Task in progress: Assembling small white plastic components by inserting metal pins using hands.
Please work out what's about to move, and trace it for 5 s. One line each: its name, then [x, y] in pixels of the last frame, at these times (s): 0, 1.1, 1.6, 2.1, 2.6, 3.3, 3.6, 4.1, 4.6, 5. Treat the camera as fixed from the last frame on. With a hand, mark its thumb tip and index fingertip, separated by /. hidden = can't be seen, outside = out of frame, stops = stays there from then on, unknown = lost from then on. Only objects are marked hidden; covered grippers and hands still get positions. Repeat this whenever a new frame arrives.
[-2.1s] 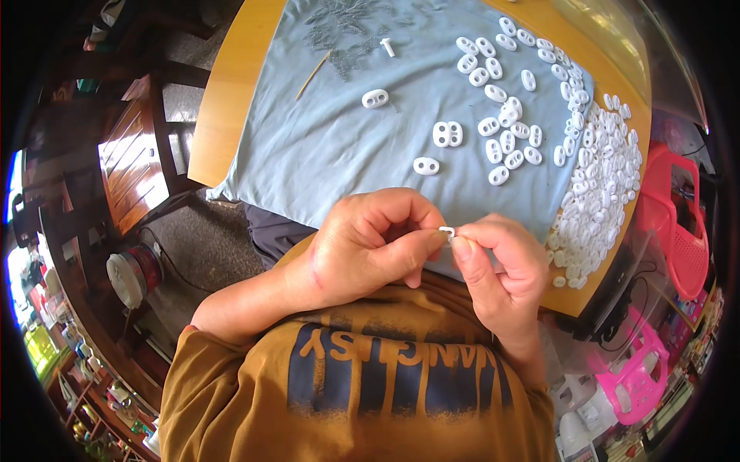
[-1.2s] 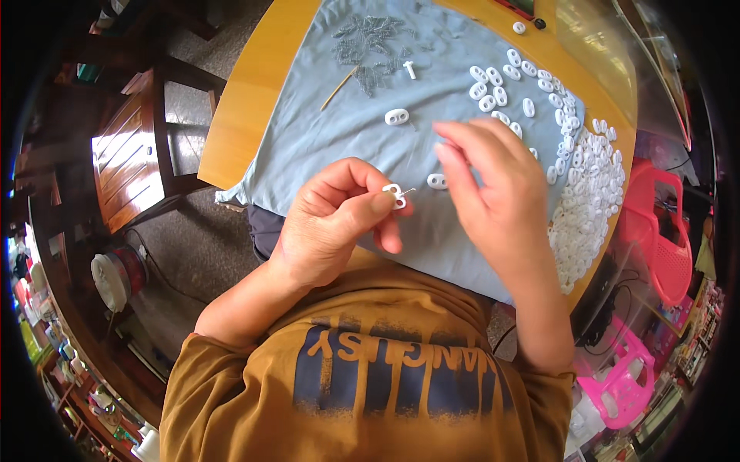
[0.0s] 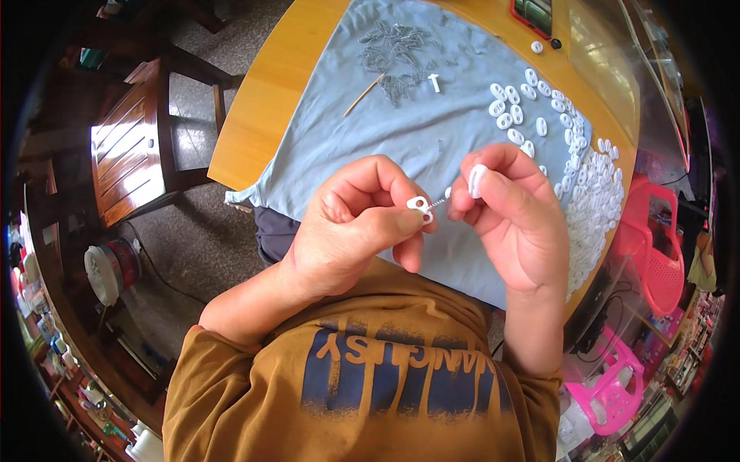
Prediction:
white two-hole plastic insert: [420, 209] [444, 219] [452, 217] [460, 221] [459, 220] [467, 236] [464, 239] [471, 251] [475, 255] [479, 261]
white oval plastic housing: [476, 180] [472, 206] [468, 213] [474, 216] [475, 216] [479, 226] [475, 231] [479, 241] [481, 247] [483, 255]
small metal spring pin: [437, 203] [457, 217] hidden hidden hidden hidden hidden hidden hidden hidden
left hand: [412, 211]/[405, 207] [436, 227]/[430, 219] [442, 226]/[440, 221] [448, 225]/[447, 222] [446, 225]/[445, 221] [451, 245]/[461, 200] [448, 247]/[467, 200] [452, 261]/[472, 214] [459, 274]/[468, 229] [465, 275]/[471, 240]
right hand: [489, 174]/[478, 160] [482, 212]/[475, 185] [478, 223]/[474, 193] [482, 227]/[482, 200] [480, 230]/[482, 200] [484, 240]/[484, 207] [473, 250]/[482, 215] [463, 267]/[480, 220] [484, 274]/[477, 224] [487, 276]/[482, 230]

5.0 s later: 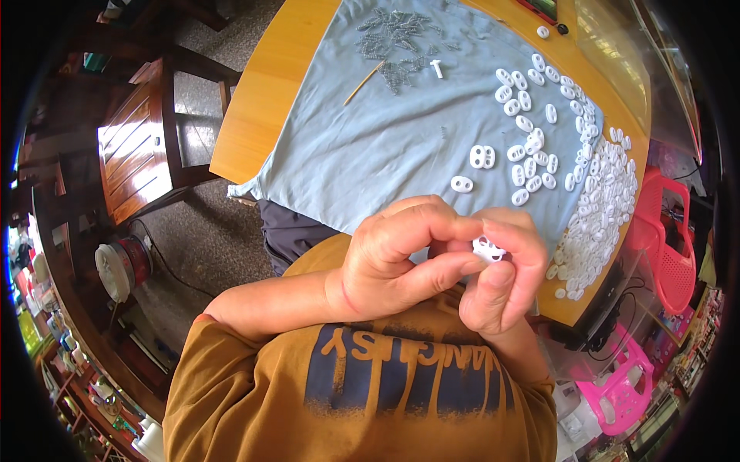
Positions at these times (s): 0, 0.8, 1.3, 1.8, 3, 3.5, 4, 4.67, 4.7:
white two-hole plastic insert: [486, 253] [472, 217] hidden hidden hidden hidden hidden hidden hidden
white oval plastic housing: [490, 246] [475, 211] hidden hidden hidden hidden hidden hidden hidden
left hand: [471, 268]/[478, 230] [461, 214]/[469, 198] outside [445, 194]/[461, 177] [387, 100]/[391, 86] [396, 113]/[405, 100] [406, 116]/[414, 105] [453, 260]/[492, 243] [452, 260]/[490, 243]
right hand: [494, 269]/[488, 220] [465, 243]/[487, 203] [475, 245]/[476, 233] [467, 248]/[471, 238] [467, 247]/[467, 233] [469, 246]/[468, 234] [470, 246]/[469, 233] [498, 255]/[485, 245] [495, 254]/[483, 245]

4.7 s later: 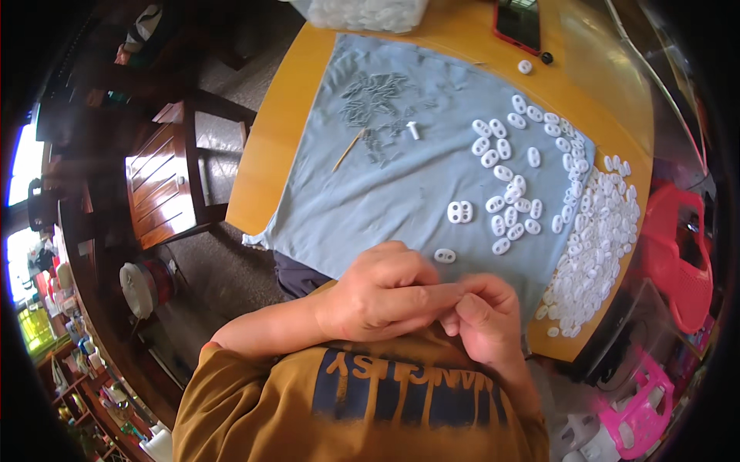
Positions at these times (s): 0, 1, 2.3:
left hand: [428, 307]/[458, 293] [435, 248]/[461, 230] [547, 173]/[562, 170]
right hand: [467, 302]/[456, 293] [428, 313]/[439, 315] [427, 321]/[440, 318]

